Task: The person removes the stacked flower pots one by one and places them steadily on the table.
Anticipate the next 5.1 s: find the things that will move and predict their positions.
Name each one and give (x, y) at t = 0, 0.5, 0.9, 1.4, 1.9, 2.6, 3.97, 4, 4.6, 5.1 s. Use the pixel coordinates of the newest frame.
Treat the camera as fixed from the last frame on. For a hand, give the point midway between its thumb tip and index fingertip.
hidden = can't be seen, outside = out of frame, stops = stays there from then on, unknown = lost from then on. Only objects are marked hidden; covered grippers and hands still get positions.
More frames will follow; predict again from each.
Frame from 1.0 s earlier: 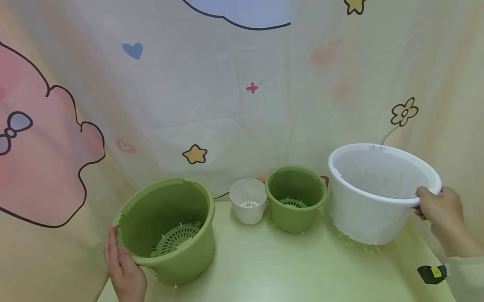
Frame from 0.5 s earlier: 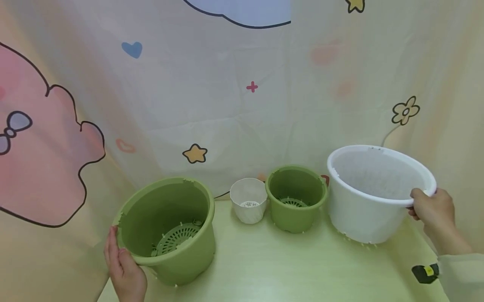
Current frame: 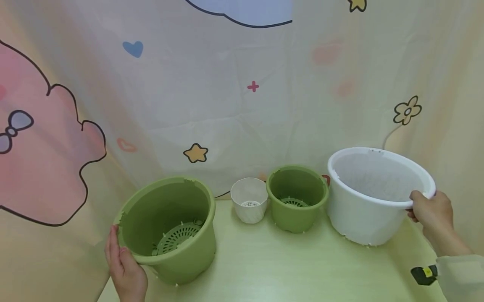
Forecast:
right hand: (404, 195) (404, 198) (404, 196) (403, 196) (406, 199) (407, 196) (348, 195) (346, 196) (304, 210) (270, 209)

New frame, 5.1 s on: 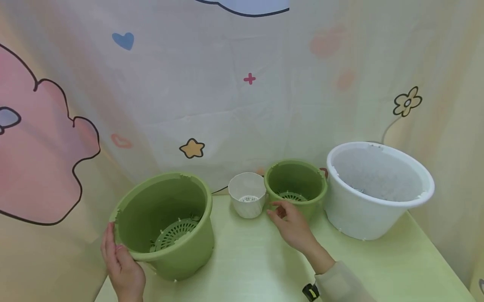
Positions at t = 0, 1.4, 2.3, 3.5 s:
large green flower pot: (165, 226) (165, 225) (165, 225) (186, 198)
left hand: (124, 227) (123, 227) (130, 223) (153, 193)
right hand: (268, 205) (211, 197) (214, 195) (227, 177)

